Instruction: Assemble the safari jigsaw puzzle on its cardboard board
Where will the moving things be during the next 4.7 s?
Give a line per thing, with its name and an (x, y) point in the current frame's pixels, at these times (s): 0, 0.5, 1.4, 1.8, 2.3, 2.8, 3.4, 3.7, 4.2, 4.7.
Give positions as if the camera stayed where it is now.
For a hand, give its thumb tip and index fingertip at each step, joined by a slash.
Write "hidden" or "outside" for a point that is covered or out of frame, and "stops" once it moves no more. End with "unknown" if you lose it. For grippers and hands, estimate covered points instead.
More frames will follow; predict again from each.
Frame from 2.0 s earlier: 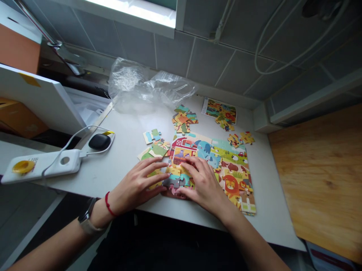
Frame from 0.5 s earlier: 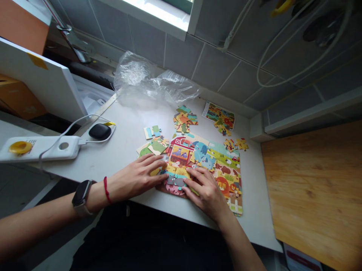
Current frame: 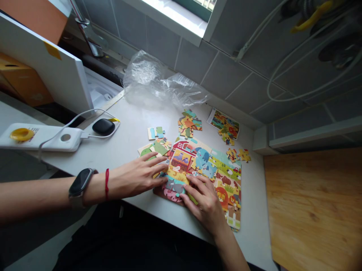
left hand: (159, 182)/(167, 179) (162, 180)/(170, 178) (173, 205)/(185, 198) (176, 202)/(186, 198) (174, 202)/(185, 199) (169, 200)/(185, 196) (166, 201)/(183, 196) (159, 187)/(170, 181) (156, 184)/(169, 175) (155, 184)/(166, 175)
right hand: (184, 193)/(182, 187) (187, 191)/(186, 181) (206, 173)/(205, 160) (205, 174)/(201, 163) (207, 173)/(202, 164) (207, 173)/(202, 163) (208, 174)/(204, 164) (200, 186)/(194, 179) (195, 192)/(189, 184) (197, 192)/(192, 182)

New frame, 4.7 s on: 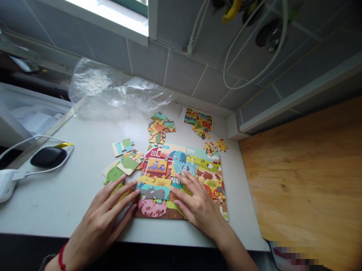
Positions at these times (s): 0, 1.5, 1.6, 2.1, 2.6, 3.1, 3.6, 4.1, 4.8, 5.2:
yellow ostrich puzzle piece: (203, 133) (201, 130) (202, 130) (204, 132) (186, 166) (188, 173) (180, 195) (179, 196) (178, 194) (177, 190)
left hand: (129, 206)/(139, 191) (123, 207)/(133, 200) (123, 207)/(133, 201) (125, 209)/(134, 203) (126, 208)/(136, 203) (126, 208)/(137, 202) (127, 208)/(136, 203) (126, 209)/(137, 203) stops
right hand: (178, 198)/(171, 190) (198, 135)/(204, 128) (199, 135)/(205, 129) (201, 135)/(205, 127) (193, 171)/(190, 153) (193, 178)/(193, 154) (194, 186)/(187, 168) (185, 205)/(177, 191) (185, 206)/(179, 190) (180, 200)/(175, 189)

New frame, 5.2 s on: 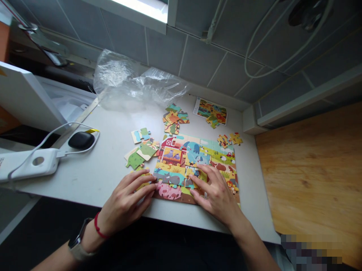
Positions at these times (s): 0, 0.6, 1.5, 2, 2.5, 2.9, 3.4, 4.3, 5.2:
left hand: (150, 190)/(158, 186) (150, 190)/(158, 186) (153, 191)/(163, 190) (186, 150)/(190, 149) (178, 142)/(181, 141) (180, 144)/(183, 144) (177, 140)/(178, 137) (178, 140)/(180, 132) (188, 143)/(189, 141)
right hand: (194, 187)/(190, 177) (193, 187)/(189, 177) (241, 147)/(237, 145) (237, 138)/(233, 140) (207, 165)/(205, 151) (211, 157)/(207, 148) (210, 161)/(207, 151) (213, 156)/(211, 153) (216, 158)/(213, 151)

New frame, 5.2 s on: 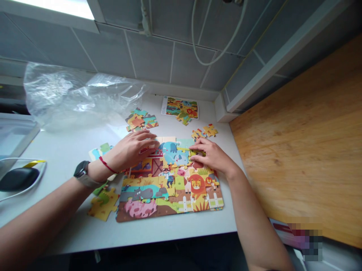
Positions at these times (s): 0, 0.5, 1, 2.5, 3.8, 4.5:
blue elephant puzzle section: (176, 154) (179, 155) (183, 156) stops
left hand: (155, 149)/(159, 146) (157, 152)/(162, 146) (163, 153)/(168, 147) stops
right hand: (192, 157)/(187, 150) (194, 154)/(189, 153) (200, 153)/(197, 154) (206, 185)/(204, 174) (205, 178)/(200, 165) (200, 187)/(198, 172)

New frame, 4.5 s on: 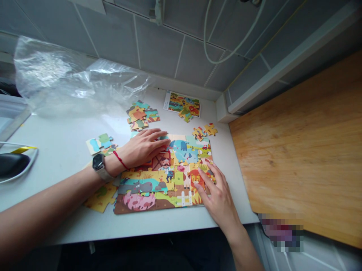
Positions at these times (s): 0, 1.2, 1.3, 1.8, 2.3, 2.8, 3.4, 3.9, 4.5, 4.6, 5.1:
left hand: (165, 149)/(170, 143) (165, 147)/(169, 138) (165, 147)/(169, 138) (164, 147)/(167, 142) (164, 148)/(166, 142) (163, 144)/(164, 142) (161, 141)/(165, 141) (162, 141)/(165, 140) (160, 142)/(164, 141) (157, 138)/(162, 137) (141, 124)/(142, 117)
right hand: (199, 183)/(197, 169) (197, 181)/(193, 164) (197, 181)/(194, 164) (197, 182)/(193, 166) (227, 188)/(222, 182) (221, 187)/(215, 181) (220, 186)/(214, 181) (219, 155)/(215, 150) (206, 130)/(203, 128) stops

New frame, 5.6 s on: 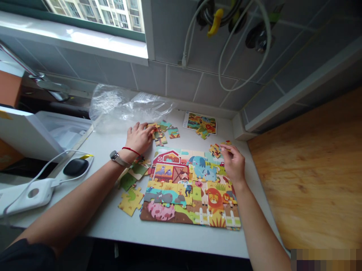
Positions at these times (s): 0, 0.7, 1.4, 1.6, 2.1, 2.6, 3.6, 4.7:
green and teal puzzle piece: hidden (168, 125) (165, 122) (165, 121) (202, 155) (208, 151) (209, 150) (200, 158)
teal puzzle piece with green and grey patches: (174, 133) (174, 133) (174, 133) (174, 133) (174, 132) (174, 132) (173, 132) (181, 157)
left hand: (152, 134)/(156, 130) (165, 130)/(169, 122) (163, 128)/(168, 117) (166, 125)/(167, 118) (202, 150)/(196, 149) (173, 131)/(174, 128) (172, 140)/(174, 128) (186, 158)/(186, 157)
right hand: (223, 148)/(219, 146) (224, 148)/(219, 147) (223, 148)/(219, 147) (223, 148)/(218, 147) (212, 159)/(206, 153) (213, 156)/(211, 155) (213, 154)/(213, 145) (203, 161)/(208, 163)

